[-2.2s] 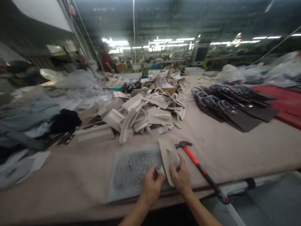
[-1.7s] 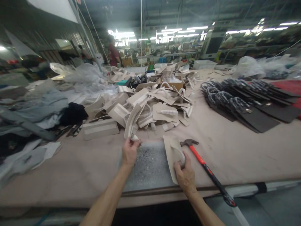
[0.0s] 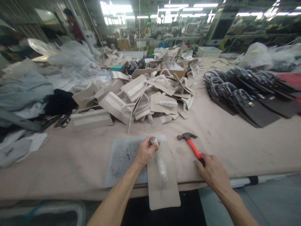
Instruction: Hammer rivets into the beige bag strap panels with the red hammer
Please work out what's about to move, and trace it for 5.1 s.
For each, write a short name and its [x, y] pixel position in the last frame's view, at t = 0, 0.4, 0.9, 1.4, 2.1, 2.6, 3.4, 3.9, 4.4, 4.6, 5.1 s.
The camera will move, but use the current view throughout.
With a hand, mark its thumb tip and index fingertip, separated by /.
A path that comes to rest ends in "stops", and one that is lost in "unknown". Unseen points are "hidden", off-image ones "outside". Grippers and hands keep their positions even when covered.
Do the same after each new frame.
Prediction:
red claw hammer: [200, 158] [198, 161] [198, 149] [182, 158] [192, 153] [196, 156] [203, 161] [203, 161] [200, 156] [197, 150] [200, 154]
metal rivet punch: [153, 142] [156, 142] [159, 145] [158, 147] hidden hidden [144, 140] [151, 140] [152, 140] stops
left hand: [158, 144]/[157, 141] [160, 146]/[160, 144] [159, 150]/[160, 150] [160, 151]/[160, 150] unknown
right hand: [197, 158]/[201, 154] [195, 161]/[195, 160] [191, 154]/[195, 163] [186, 157]/[192, 166] [197, 160]/[198, 162] unknown

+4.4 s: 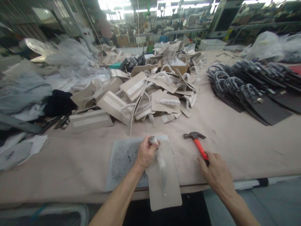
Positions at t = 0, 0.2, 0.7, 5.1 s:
red claw hammer: [205, 158] [202, 151] [205, 155] [196, 150]
metal rivet punch: [153, 141] [154, 141] [155, 141] [141, 147]
left hand: [158, 143]/[156, 140] [159, 143]/[157, 141] [159, 144]/[158, 141] [145, 148]/[146, 145]
right hand: [199, 156]/[204, 152] [197, 158]/[200, 153] [204, 156]/[206, 156] [113, 116]/[121, 114]

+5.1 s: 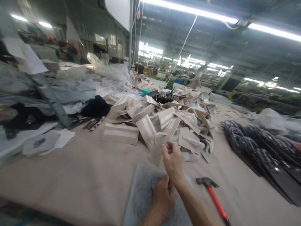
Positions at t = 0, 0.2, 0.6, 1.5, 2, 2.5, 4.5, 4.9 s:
red claw hammer: [216, 201] [216, 201] [216, 201] [216, 201] [216, 201] [227, 220] hidden hidden
metal rivet punch: [169, 184] [170, 182] [173, 182] [190, 184] [184, 182] [185, 184] hidden hidden
beige panel with handle: [163, 143] [163, 144] [170, 151] outside outside outside hidden hidden
left hand: [173, 187]/[175, 184] [173, 187]/[176, 184] [176, 186]/[175, 181] [197, 192]/[190, 182] [191, 188]/[186, 183] [191, 191]/[188, 186] unknown
right hand: [161, 145]/[163, 144] [152, 145]/[154, 142] [173, 145]/[172, 136] [193, 224]/[186, 208] [236, 225]/[239, 221] outside unknown

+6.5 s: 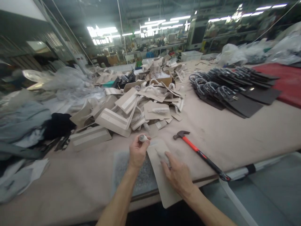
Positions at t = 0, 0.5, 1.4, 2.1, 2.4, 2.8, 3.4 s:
red claw hammer: [198, 152] [198, 152] [191, 157] [214, 121] [184, 152] [184, 146] [192, 154]
metal rivet punch: [142, 139] [151, 145] [155, 146] [156, 146] [156, 147] [157, 147] [143, 142]
left hand: [149, 140]/[146, 137] [156, 145]/[154, 143] [158, 150]/[158, 147] [158, 152]/[159, 150] [158, 152]/[160, 150] [160, 152]/[160, 150] [149, 143]/[147, 142]
right hand: [163, 162]/[164, 153] [163, 165]/[165, 158] [185, 155]/[188, 157] [194, 142]/[196, 149] [184, 158]/[189, 163] [180, 160]/[177, 152] [174, 165]/[168, 157]

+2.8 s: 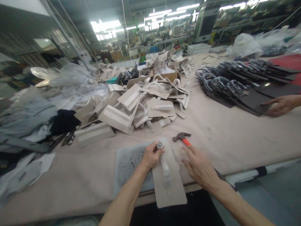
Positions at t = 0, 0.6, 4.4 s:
red claw hammer: [189, 145] [197, 154] [197, 154]
metal rivet punch: [160, 146] [145, 141] hidden
left hand: [163, 151]/[163, 149] [152, 142]/[150, 141] unknown
right hand: [184, 160]/[181, 152] [177, 165]/[171, 157] [158, 147]/[150, 147]

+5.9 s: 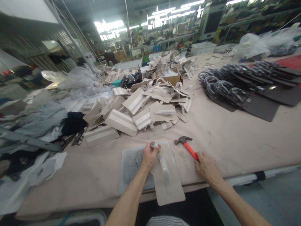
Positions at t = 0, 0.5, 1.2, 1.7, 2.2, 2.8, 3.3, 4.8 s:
red claw hammer: [196, 156] [195, 159] [187, 158] [177, 153] [178, 147] [188, 150] [202, 159] [198, 157]
left hand: [159, 146]/[157, 145] [160, 147]/[158, 146] [159, 151]/[160, 148] [160, 152]/[161, 151] [160, 152]/[161, 150] [160, 152]/[161, 149] [158, 146]/[156, 144] [161, 150]/[160, 149]
right hand: [196, 159]/[195, 156] [196, 160]/[194, 157] [183, 153]/[185, 158] [180, 154]/[184, 158] [180, 153]/[184, 158] [188, 154]/[188, 154] [168, 182]/[160, 174] [200, 161]/[202, 161]

